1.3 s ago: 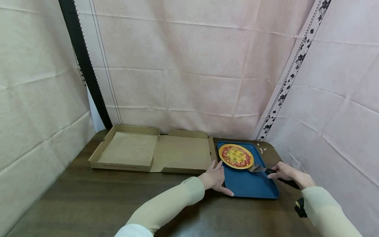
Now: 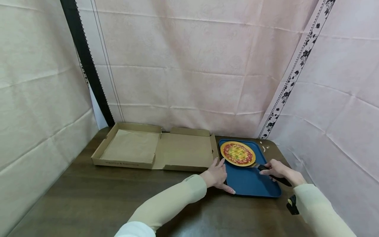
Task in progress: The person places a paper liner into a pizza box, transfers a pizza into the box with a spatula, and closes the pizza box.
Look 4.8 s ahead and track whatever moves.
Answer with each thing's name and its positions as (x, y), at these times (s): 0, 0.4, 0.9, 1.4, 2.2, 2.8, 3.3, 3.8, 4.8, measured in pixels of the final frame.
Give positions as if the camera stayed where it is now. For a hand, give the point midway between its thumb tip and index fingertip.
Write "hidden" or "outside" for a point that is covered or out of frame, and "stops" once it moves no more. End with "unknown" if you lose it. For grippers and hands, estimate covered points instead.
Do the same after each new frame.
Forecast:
small round pizza: (238, 153) (238, 153) (237, 152) (237, 151) (237, 152) (239, 148) (239, 144) stops
metal spatula with black handle: (260, 167) (258, 167) (256, 166) (255, 166) (255, 167) (257, 164) (258, 160) (257, 158) (258, 157)
right hand: (260, 174) (259, 174) (257, 172) (256, 173) (256, 174) (258, 171) (258, 166) (258, 164) (258, 163)

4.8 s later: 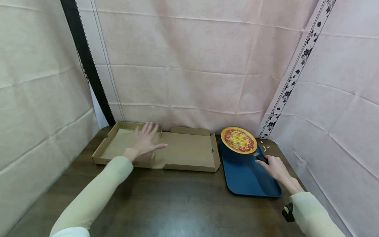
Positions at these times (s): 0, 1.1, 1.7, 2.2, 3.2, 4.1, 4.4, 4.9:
small round pizza: (239, 140) (239, 141) (234, 140) (229, 139) (219, 138) (207, 139) (201, 138) (196, 136)
metal spatula with black handle: (259, 157) (258, 158) (255, 155) (249, 153) (239, 152) (228, 151) (222, 150) (217, 148)
left hand: (161, 135) (114, 150) unknown
right hand: (259, 162) (258, 163) (255, 162) (250, 160) (240, 159) (229, 158) (224, 157) (217, 155)

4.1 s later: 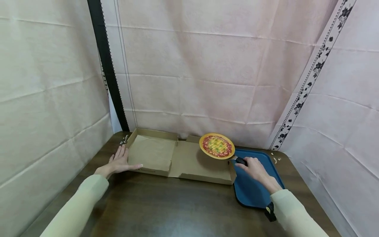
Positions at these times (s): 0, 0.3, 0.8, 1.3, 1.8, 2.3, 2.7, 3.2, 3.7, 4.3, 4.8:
small round pizza: (217, 146) (211, 145) (206, 143) (200, 142) (193, 142) (186, 142) (179, 143) (169, 143) (159, 144) (151, 146) (149, 147)
metal spatula with black handle: (238, 159) (231, 158) (227, 155) (221, 154) (214, 153) (207, 152) (200, 153) (190, 152) (179, 152) (171, 153) (169, 153)
right hand: (238, 167) (233, 165) (227, 162) (222, 161) (215, 160) (208, 159) (201, 159) (191, 159) (181, 158) (173, 158) (170, 158)

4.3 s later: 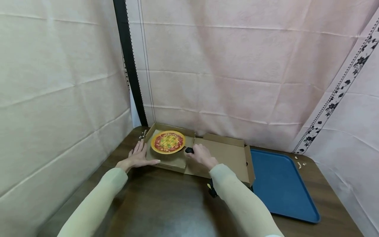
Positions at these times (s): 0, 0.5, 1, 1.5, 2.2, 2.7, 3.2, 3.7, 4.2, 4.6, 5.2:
metal spatula with black handle: (188, 150) (185, 150) (183, 151) (182, 151) (185, 146) (188, 145) (192, 147) (190, 148) (190, 147) (189, 145) (193, 144)
right hand: (189, 155) (186, 155) (185, 156) (184, 155) (186, 150) (190, 149) (193, 150) (193, 152) (191, 151) (191, 147) (194, 145)

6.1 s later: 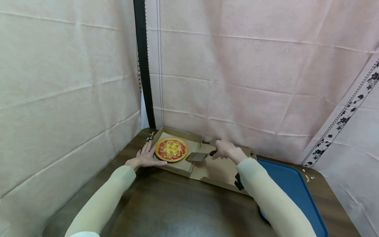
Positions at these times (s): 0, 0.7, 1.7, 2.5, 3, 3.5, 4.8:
metal spatula with black handle: (211, 153) (223, 159) (245, 163) (263, 169) (274, 171) (286, 174) (302, 188)
right hand: (213, 157) (225, 165) (245, 170) (263, 176) (274, 177) (286, 181) (303, 195)

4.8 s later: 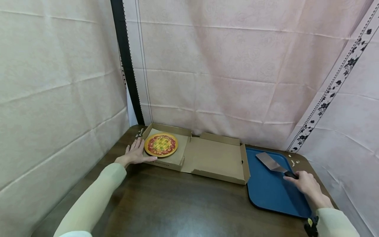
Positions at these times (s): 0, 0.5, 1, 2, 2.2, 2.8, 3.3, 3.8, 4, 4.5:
metal spatula with black handle: (287, 173) (288, 175) (288, 177) (290, 180) (290, 181) (264, 163) stops
cardboard pizza box: (187, 153) (187, 153) (187, 153) (187, 153) (187, 153) (187, 153) (187, 153) (189, 151) (190, 152) (198, 152)
right hand: (289, 180) (290, 182) (290, 183) (291, 187) (291, 188) (260, 168) (246, 165) (247, 146) (247, 141) (244, 127)

